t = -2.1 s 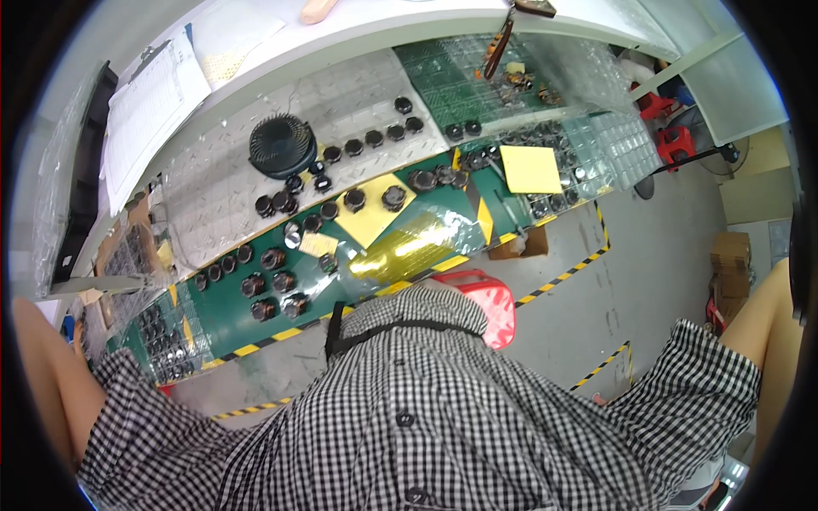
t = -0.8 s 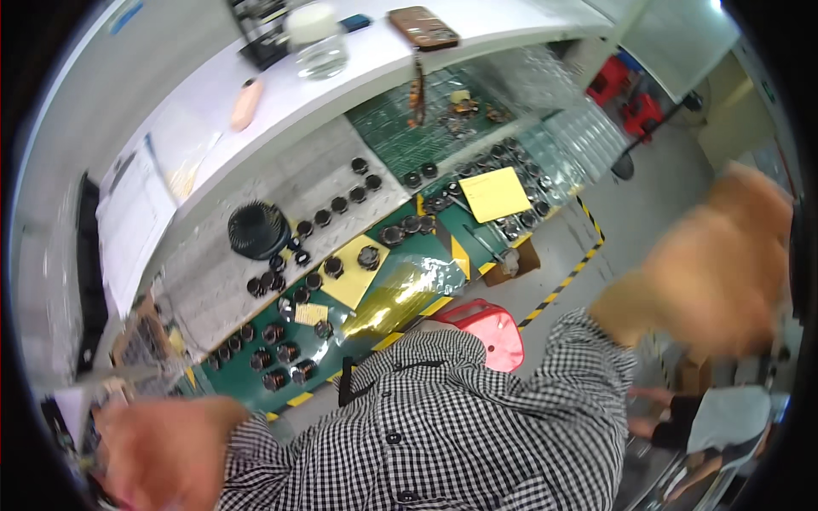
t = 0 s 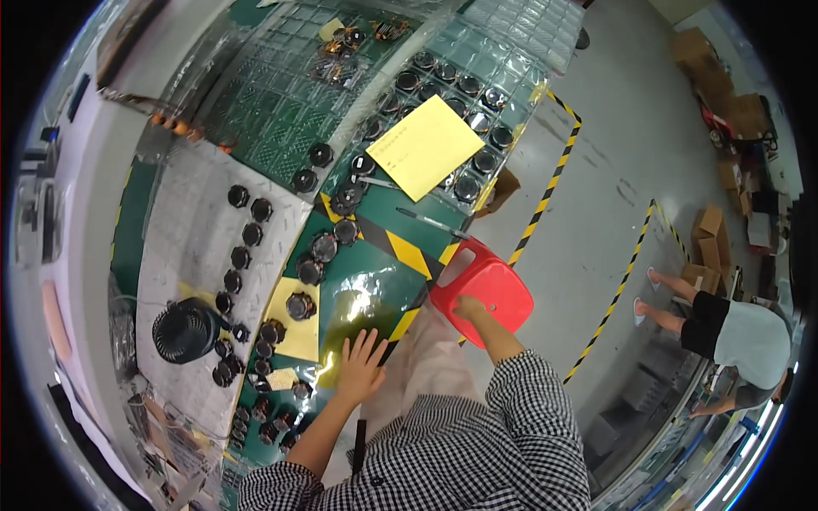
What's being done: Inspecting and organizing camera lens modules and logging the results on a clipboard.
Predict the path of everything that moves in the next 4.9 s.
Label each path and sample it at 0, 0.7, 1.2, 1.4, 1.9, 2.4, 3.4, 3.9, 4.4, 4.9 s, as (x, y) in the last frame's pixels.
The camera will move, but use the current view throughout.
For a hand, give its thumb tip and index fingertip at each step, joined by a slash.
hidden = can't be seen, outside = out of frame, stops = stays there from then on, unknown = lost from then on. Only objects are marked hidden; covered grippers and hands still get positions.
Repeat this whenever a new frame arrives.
red plastic stool: (486, 294) (475, 316) (456, 337) (462, 340) hidden hidden (381, 369) stops
stack of black round modules: hidden (346, 196) (346, 196) (346, 196) (346, 196) (346, 196) (339, 189) (340, 190) (331, 109) (354, 73)
left hand: (380, 371)/(382, 345) (389, 363)/(387, 336) (388, 365)/(387, 339) (390, 366)/(389, 340) (394, 355)/(389, 331) (377, 360)/(368, 344) (363, 344)/(361, 336) stops
right hand: (454, 312)/(456, 303) (479, 302)/(478, 277) (455, 331)/(463, 306) (460, 332)/(467, 318) (437, 288)/(439, 277) (395, 282)/(388, 271) (353, 193)/(326, 181) (353, 192)/(329, 184) (342, 117)/(323, 101) (360, 90)/(337, 71)

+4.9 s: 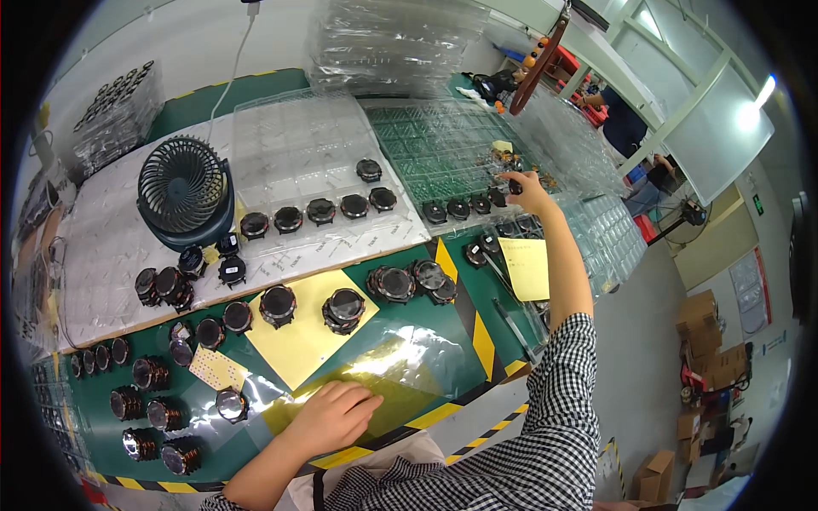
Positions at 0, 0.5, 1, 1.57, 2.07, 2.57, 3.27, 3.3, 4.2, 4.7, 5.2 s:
black round modules with white labels: (479, 250) (479, 250) (476, 255) (477, 257) (473, 252) (477, 232) (448, 184) (448, 184) (436, 180) stops
right hand: (504, 204)/(500, 177) (484, 238)/(486, 213) (477, 256)/(482, 219) (479, 266)/(470, 238) (469, 264)/(464, 238) (472, 244)/(473, 219) (441, 190)/(451, 170) (440, 192)/(451, 172) (474, 203)/(489, 206) (465, 202)/(482, 198) (403, 197)/(407, 190)

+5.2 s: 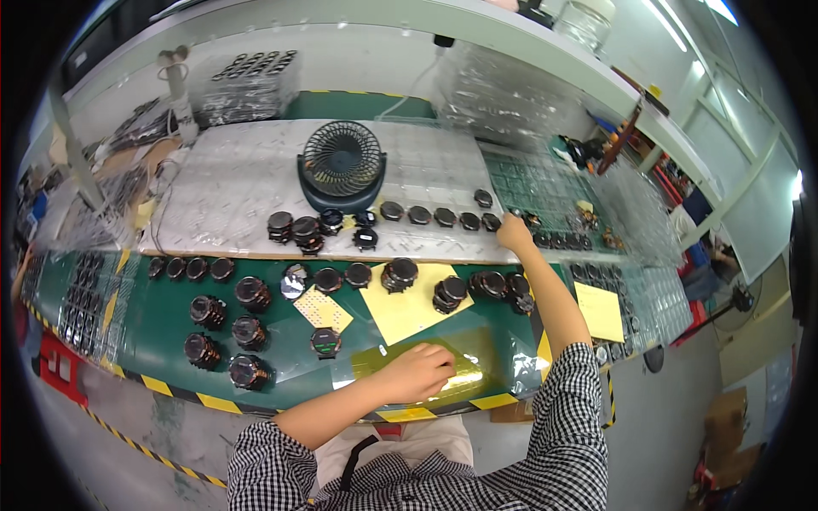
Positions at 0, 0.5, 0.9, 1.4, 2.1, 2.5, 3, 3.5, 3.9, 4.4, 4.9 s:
yellow paper note: (599, 312) (599, 312) (599, 312) (599, 312) (599, 312) (599, 312) (599, 312) (599, 312) (599, 312) (601, 317) (615, 276)
black round module with white label: (366, 238) (366, 238) (366, 238) (366, 238) (356, 239) (361, 236) (548, 219) (533, 221) (534, 222) (543, 220) (543, 220)
right hand: (499, 227)/(502, 223) (520, 231)/(523, 229) (505, 223)/(510, 214) (349, 221)/(371, 215) (358, 252)/(352, 229) (366, 251)/(359, 224) (550, 229)/(548, 212) (531, 222)/(530, 207) (530, 227)/(530, 222) (570, 329)/(590, 313) (618, 291)/(618, 277)

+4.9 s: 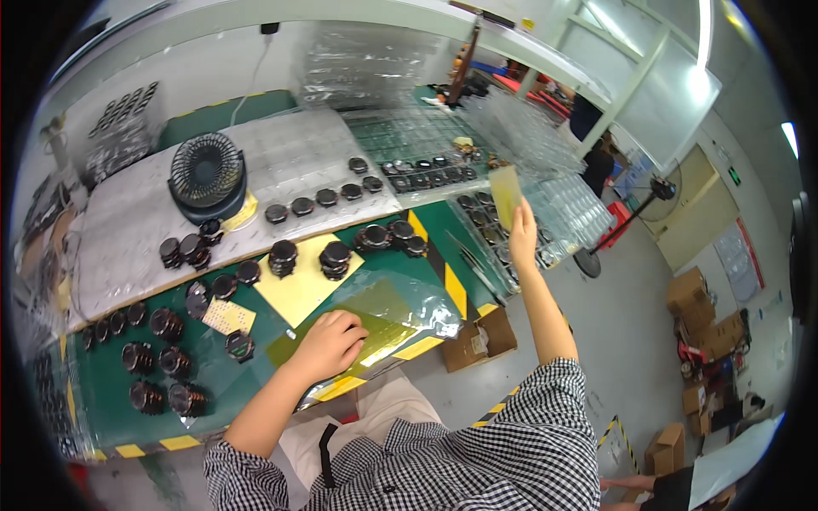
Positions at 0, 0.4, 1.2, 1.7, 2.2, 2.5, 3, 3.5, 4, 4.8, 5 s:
yellow paper note: (506, 194) (360, 142) (328, 187) stops
left hand: (360, 345)/(363, 336) (362, 346)/(365, 337) (365, 345)/(366, 337) (365, 344)/(367, 336) (372, 341)/(374, 334) (368, 341)/(371, 333) (368, 342)/(371, 335) (372, 342)/(373, 335) (373, 357)/(374, 349) (203, 394)/(162, 380) (228, 381)/(189, 355)
right hand: (516, 208)/(512, 195) (374, 183)/(359, 168) (410, 252)/(390, 220) (405, 247)/(386, 222) (378, 274)/(356, 237) (303, 277)/(276, 237) (298, 275)/(273, 264) (276, 294)/(246, 261) (265, 350)/(237, 313) (254, 361)/(235, 328) (260, 356)/(237, 318)

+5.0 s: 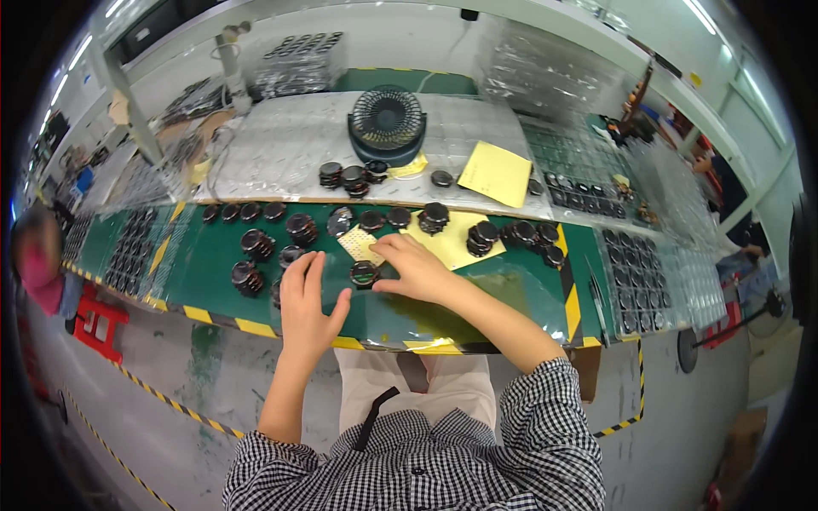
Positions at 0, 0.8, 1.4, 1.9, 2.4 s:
left hand: (342, 293)/(320, 254) (444, 239)/(442, 196) (450, 228)/(442, 200) (452, 228)/(441, 195) (456, 223)/(435, 184)
right hand: (380, 289)/(375, 248) (467, 249)/(469, 208) (481, 255)/(476, 220) (482, 258)/(477, 234) (482, 256)/(480, 235)

